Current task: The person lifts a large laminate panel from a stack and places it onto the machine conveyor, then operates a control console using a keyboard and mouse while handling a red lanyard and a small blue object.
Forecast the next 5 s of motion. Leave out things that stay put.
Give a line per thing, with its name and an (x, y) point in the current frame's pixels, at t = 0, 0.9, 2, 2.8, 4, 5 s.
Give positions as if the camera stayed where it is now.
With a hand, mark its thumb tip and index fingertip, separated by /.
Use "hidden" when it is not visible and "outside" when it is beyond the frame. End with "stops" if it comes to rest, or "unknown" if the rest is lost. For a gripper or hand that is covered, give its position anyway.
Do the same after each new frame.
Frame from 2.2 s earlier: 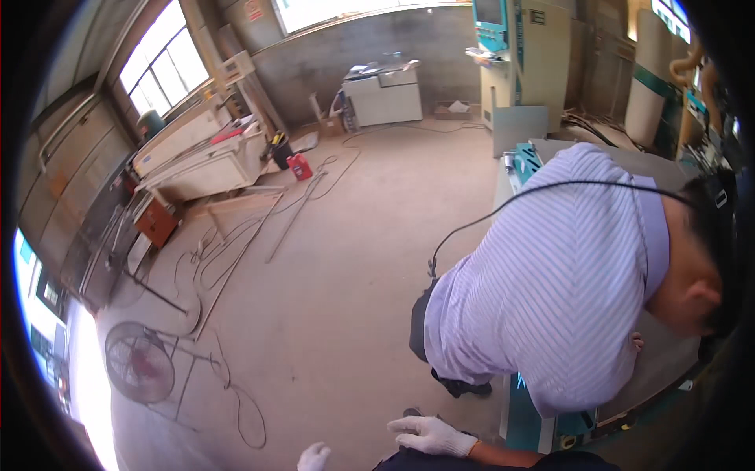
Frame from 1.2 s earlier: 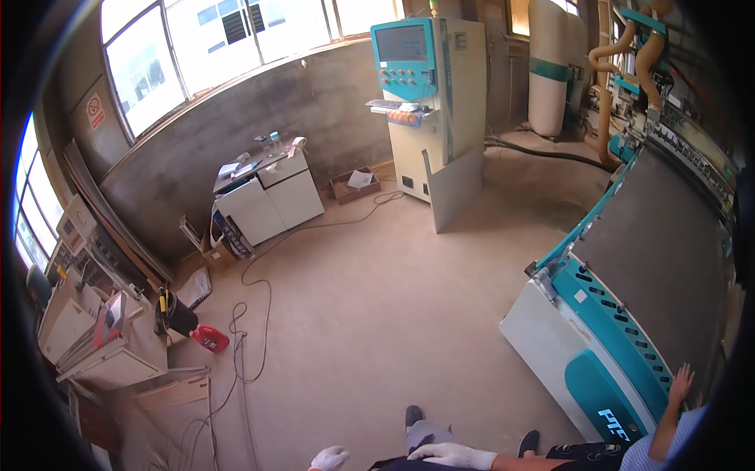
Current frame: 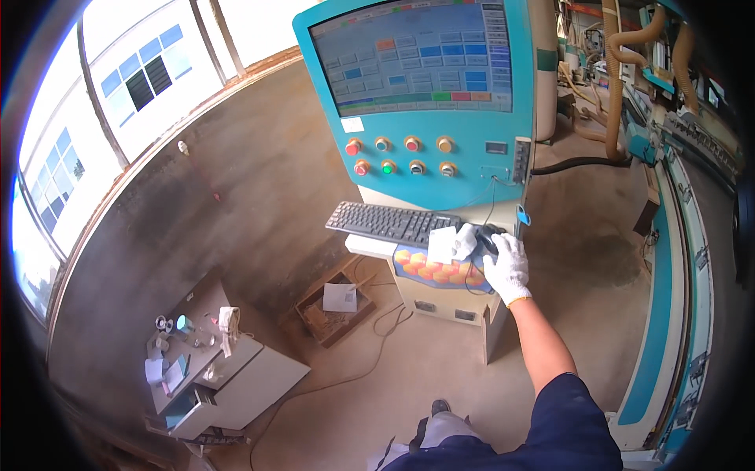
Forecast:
black computer mouse: (486, 238) (485, 223) (489, 230) (486, 235) (487, 241) (454, 214)
left hand: outside (345, 390)/(346, 388) (354, 412)/(355, 412) (365, 409)/(364, 410) (363, 396)/(360, 398) (219, 205)/(214, 216)
right hand: (489, 260)/(495, 240) (489, 254)/(490, 238) (487, 255)/(488, 236) (492, 254)/(492, 237) (495, 253)/(497, 233) (435, 240)/(454, 237)

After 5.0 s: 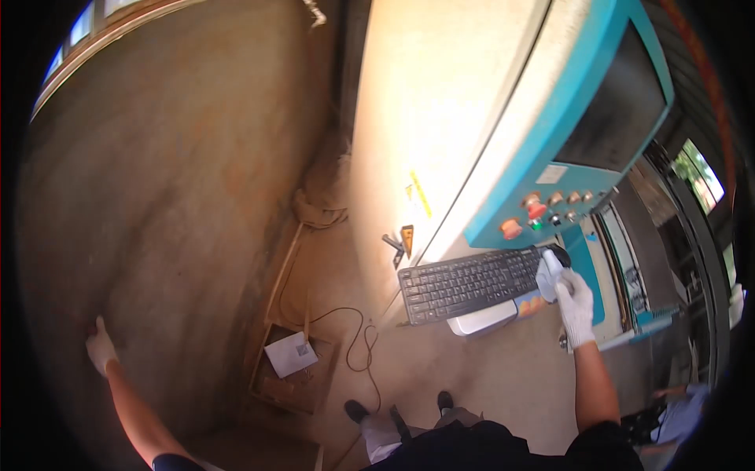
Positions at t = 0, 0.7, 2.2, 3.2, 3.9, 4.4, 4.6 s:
USB drive on red-pink lanyard: hidden hidden (45, 315) (63, 360) (157, 467) outside (619, 465)
right hand: (557, 286)/(559, 275) (557, 240)/(561, 230) (41, 260)/(33, 230) unknown

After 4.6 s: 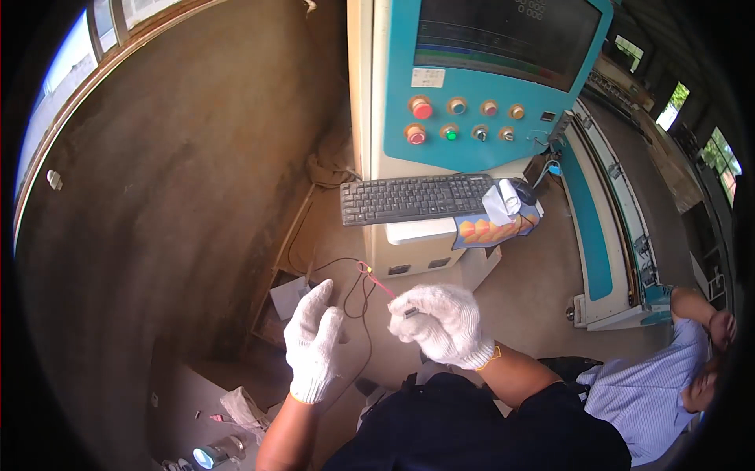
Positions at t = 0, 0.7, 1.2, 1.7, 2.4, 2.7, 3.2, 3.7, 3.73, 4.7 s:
USB drive on red-pink lanyard: (382, 287) (572, 227) (570, 181) (614, 230) (584, 210) (562, 186) (548, 180) (575, 197) (575, 196) (417, 327)
USB drive on blue lanyard: (553, 170) (553, 170) (556, 168) (601, 214) (594, 185) (551, 158) (528, 154) (548, 133) (548, 133) hidden
left hand: (338, 311)/(331, 287) (534, 312)/(528, 291) (525, 285)/(515, 271) (574, 223)/(572, 216) (610, 67)/(608, 64) (567, 32)/(562, 23) (544, 16)/(540, 5) (588, 195)/(591, 181) (581, 201)/(583, 185) (430, 339)/(429, 337)
right hand: (395, 327)/(392, 313) (563, 166)/(557, 164) (573, 155)/(570, 160) (633, 199)/(627, 205) (599, 195)/(595, 196) (573, 165)/(570, 166) (554, 158)/(552, 158) (557, 185)/(553, 182) (560, 186)/(555, 182) (521, 202)/(524, 182)

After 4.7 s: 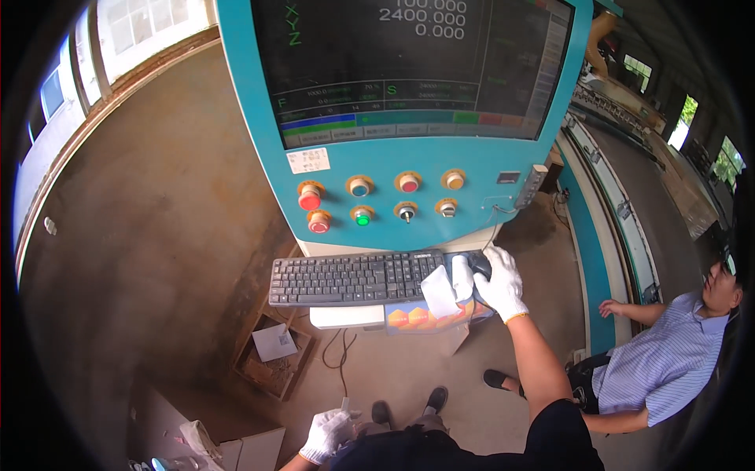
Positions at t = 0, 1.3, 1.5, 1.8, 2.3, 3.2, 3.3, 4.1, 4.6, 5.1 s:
USB drive on red-pink lanyard: (344, 405) (373, 391) (375, 391) (370, 390) (367, 385) (375, 390) (374, 391) (377, 392) stops
left hand: (354, 419)/(359, 415) (371, 395)/(380, 405) (373, 395)/(381, 405) (371, 395)/(378, 403) (370, 394)/(376, 400) (373, 396)/(381, 404) stops

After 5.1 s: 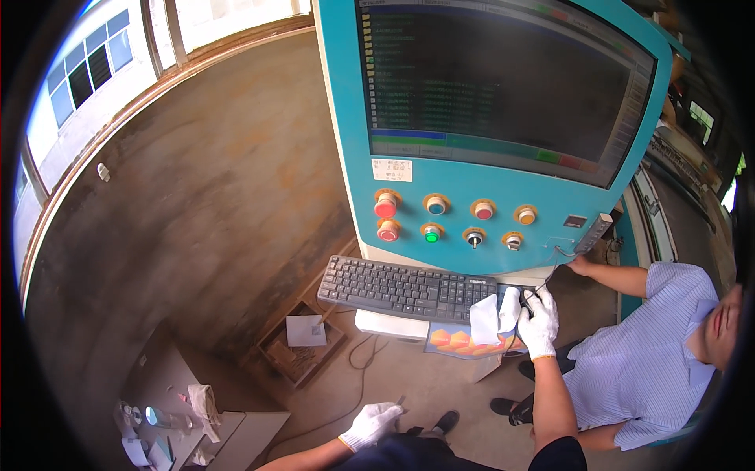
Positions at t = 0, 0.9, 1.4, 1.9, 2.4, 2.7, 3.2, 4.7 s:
USB drive on red-pink lanyard: (401, 403) (401, 399) (403, 401) (407, 399) (405, 403) (432, 401) (486, 393) (570, 301)
left hand: (397, 408)/(402, 416) (400, 405)/(405, 411) (402, 408)/(406, 414) (406, 408)/(415, 413) (385, 408)/(390, 397) (389, 413)/(390, 410) (440, 213)/(436, 143) (366, 420)/(368, 422)
right hand: (527, 310)/(527, 294) (527, 310)/(530, 293) (532, 306)/(543, 286) (409, 405)/(402, 393) (411, 403)/(404, 408) (390, 419)/(385, 411) (513, 368)/(505, 361) (581, 255)/(585, 262)

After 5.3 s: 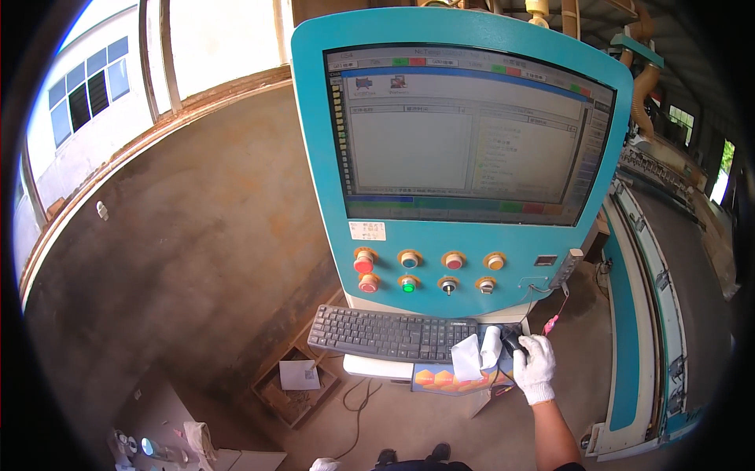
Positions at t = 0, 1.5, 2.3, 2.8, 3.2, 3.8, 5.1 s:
left hand: (336, 465)/(337, 465) (334, 350)/(345, 353) (350, 351)/(351, 354) stops
right hand: (519, 353)/(523, 341) (510, 343)/(514, 327) stops

